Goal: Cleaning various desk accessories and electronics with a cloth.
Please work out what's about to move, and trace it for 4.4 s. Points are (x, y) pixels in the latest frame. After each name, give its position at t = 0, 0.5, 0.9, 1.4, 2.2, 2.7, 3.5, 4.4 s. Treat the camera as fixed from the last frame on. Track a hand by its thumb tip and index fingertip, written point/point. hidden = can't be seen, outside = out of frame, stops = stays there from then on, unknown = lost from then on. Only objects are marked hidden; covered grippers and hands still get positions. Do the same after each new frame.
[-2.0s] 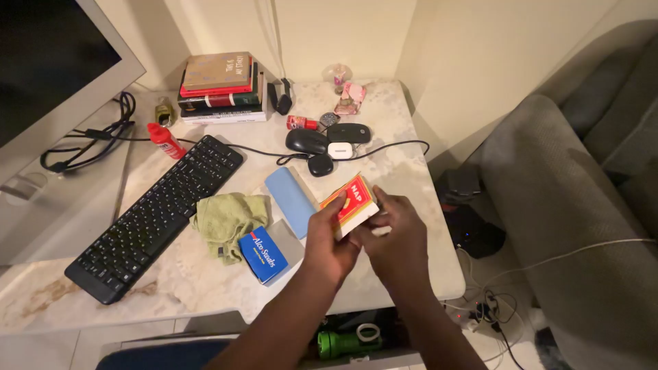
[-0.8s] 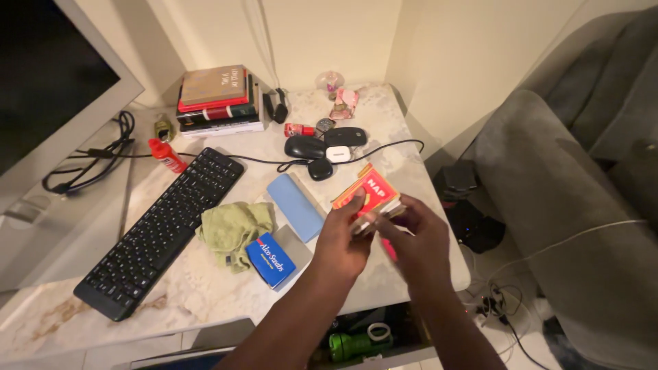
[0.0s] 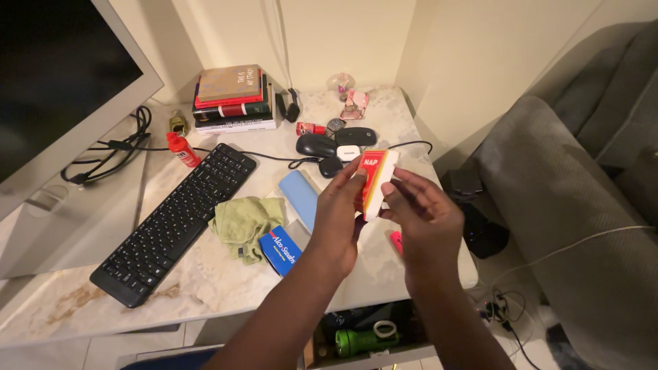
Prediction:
red NAP playing card box: (376, 180) (371, 182) (373, 174) (374, 178) (387, 190) (383, 188) (376, 185) (396, 187)
left hand: (360, 173)/(367, 160) (358, 172)/(376, 173) (368, 171)/(377, 174) (355, 168)/(380, 177) (373, 180)/(382, 172) (370, 174)/(380, 172) (383, 180)/(369, 162) (390, 216)/(383, 155)
right hand: (388, 188)/(393, 173) (370, 199)/(382, 171) (372, 201)/(380, 174) (382, 198)/(384, 178) (397, 188)/(408, 181) (389, 191)/(407, 163) (389, 193)/(396, 165) (402, 197)/(412, 160)

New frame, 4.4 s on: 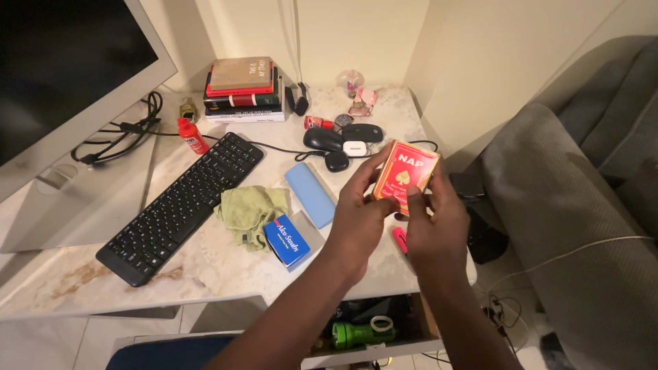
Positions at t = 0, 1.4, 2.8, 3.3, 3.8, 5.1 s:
red NAP playing card box: (405, 178) (363, 196) (379, 200) (391, 207) (374, 191) (386, 186)
rounded glossy black mouse: (323, 140) (323, 140) (323, 140) (323, 140) (323, 140) (210, 196)
left hand: (398, 206)/(394, 146) (351, 194)/(370, 193) (363, 190)/(362, 172) (385, 200)/(380, 185) (337, 187)/(337, 179) (192, 179)/(205, 176)
right hand: (411, 188)/(422, 153) (358, 210)/(368, 165) (380, 208)/(382, 183) (396, 209)/(388, 180) (362, 194)/(366, 163) (244, 207)/(240, 173)

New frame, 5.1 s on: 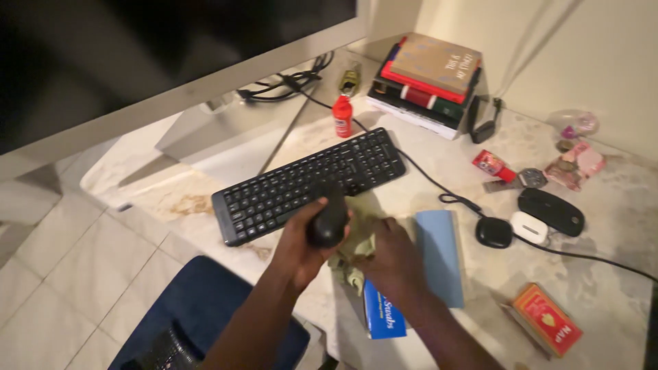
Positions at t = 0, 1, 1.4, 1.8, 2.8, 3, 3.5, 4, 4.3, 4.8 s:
light green cloth: (360, 234) (456, 324) outside outside outside (503, 356) outside (415, 355) outside outside
rounded glossy black mouse: (328, 214) (446, 309) (452, 304) (488, 365) (436, 334) (451, 350) outside outside outside outside
left hand: (322, 201)/(336, 200) (447, 298)/(479, 301) (428, 314)/(461, 312) (499, 360)/(547, 353) (379, 270)/(422, 275) (411, 290)/(439, 290) (440, 363)/(515, 353) (368, 305)/(394, 293) (360, 314)/(384, 319) (352, 339)/(365, 335)
right hand: (356, 253)/(372, 211) (492, 266)/(466, 244) outside/(536, 305) (641, 324)/(602, 251) outside/(530, 348) outside/(545, 314) outside/(495, 309) outside/(425, 366) (529, 362)/(477, 303) outside/(420, 336)

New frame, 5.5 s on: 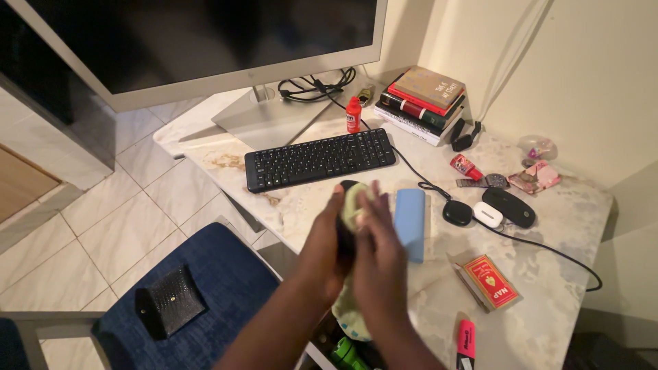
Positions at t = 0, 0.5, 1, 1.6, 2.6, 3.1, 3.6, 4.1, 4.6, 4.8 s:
light green cloth: (354, 252) (358, 243) (352, 251) (391, 221) (448, 276) (486, 270) (532, 274) (543, 296) (580, 231) (537, 250)
rounded glossy black mouse: (345, 216) (319, 227) (321, 198) (342, 183) (336, 193) (333, 198) stops
flat black HP mouse: (509, 207) (509, 207) (509, 207) (509, 207) (514, 197) (527, 214) (554, 221) (551, 249) (527, 249) (513, 217)
left hand: (337, 190)/(369, 199) (316, 213)/(323, 224) (334, 205)/(310, 194) (352, 195)/(341, 160) (510, 215)/(531, 194) (527, 188)/(561, 207) (575, 203)/(582, 210) (558, 229)/(582, 222) (535, 216)/(563, 227) (501, 192)/(529, 210)
right hand: (357, 218)/(354, 193) (392, 181)/(379, 170) (388, 204)/(377, 203) (416, 204)/(409, 196) (533, 295)/(525, 279) (586, 292)/(570, 272) (558, 264)/(550, 256) (594, 272)/(588, 258) (572, 252)/(583, 224) (517, 278)/(516, 248)

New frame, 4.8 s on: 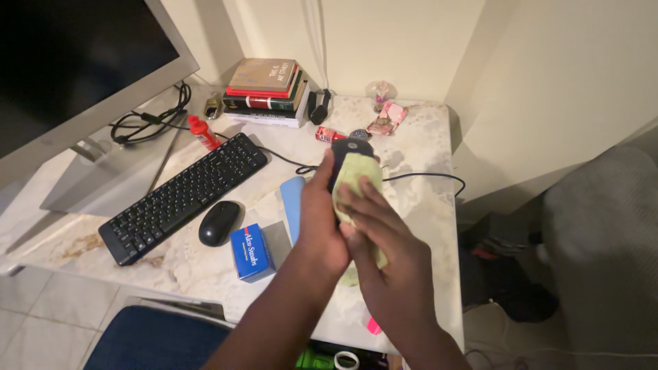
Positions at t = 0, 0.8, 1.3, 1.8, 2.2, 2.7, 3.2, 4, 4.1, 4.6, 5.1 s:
light green cloth: (359, 195) (377, 250) (377, 256) (399, 219) (333, 220) (295, 227) (246, 260) (238, 256) (241, 259) (265, 252) (310, 228)
flat black HP mouse: (351, 170) (353, 163) (359, 168) (367, 182) (314, 191) (274, 217) (242, 240) (161, 244) (172, 242) (169, 238) (181, 240)
left hand: (329, 154)/(359, 158) (320, 148)/(359, 140) (330, 149)/(367, 135) (342, 162)/(369, 153) (289, 180)/(324, 172) (246, 215)/(269, 198) (228, 226)/(251, 225) (178, 251)/(143, 233) (186, 252)/(158, 231) (179, 245)/(161, 224) (253, 205)/(246, 182)
right hand: (356, 227)/(344, 202) (354, 197)/(367, 180) (369, 188)/(377, 187) (427, 183)/(437, 158) (335, 255)/(316, 220) (296, 207)/(290, 190) (240, 227)/(240, 210) (246, 218)/(246, 208) (252, 220)/(253, 210) (286, 212)/(287, 204) (344, 183)/(342, 173)

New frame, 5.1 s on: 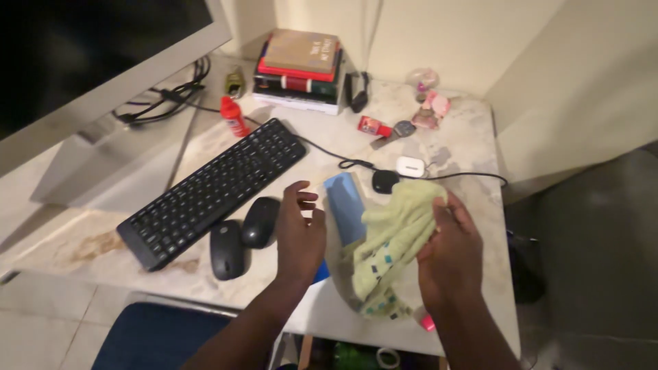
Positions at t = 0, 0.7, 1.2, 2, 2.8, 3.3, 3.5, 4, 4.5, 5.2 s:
light green cloth: (393, 245) (393, 184) (398, 177) (404, 191) (440, 201) (410, 163) (384, 229) (415, 219) (402, 187) (391, 256)
black smartwatch: (358, 97) (358, 97) (358, 89) (363, 96) (350, 172) (387, 193) (375, 194) (361, 172) (391, 195) (420, 196)
left hand: (318, 212)/(309, 185) (373, 122)/(366, 106) (360, 112)/(353, 97) (362, 99)/(353, 88) (340, 123)/(368, 115) (372, 117)/(418, 134) (349, 108)/(403, 114) (369, 123)/(409, 82) (368, 106)/(440, 116) (424, 180)/(430, 200)
right hand: (441, 201)/(431, 187) (426, 149)/(413, 142) (433, 143)/(423, 139) (447, 154)/(434, 148) (507, 165)/(497, 153) (409, 175)/(398, 143) (392, 212)/(378, 175) (462, 220)/(436, 193) (392, 205)/(381, 161) (424, 220)/(425, 194)

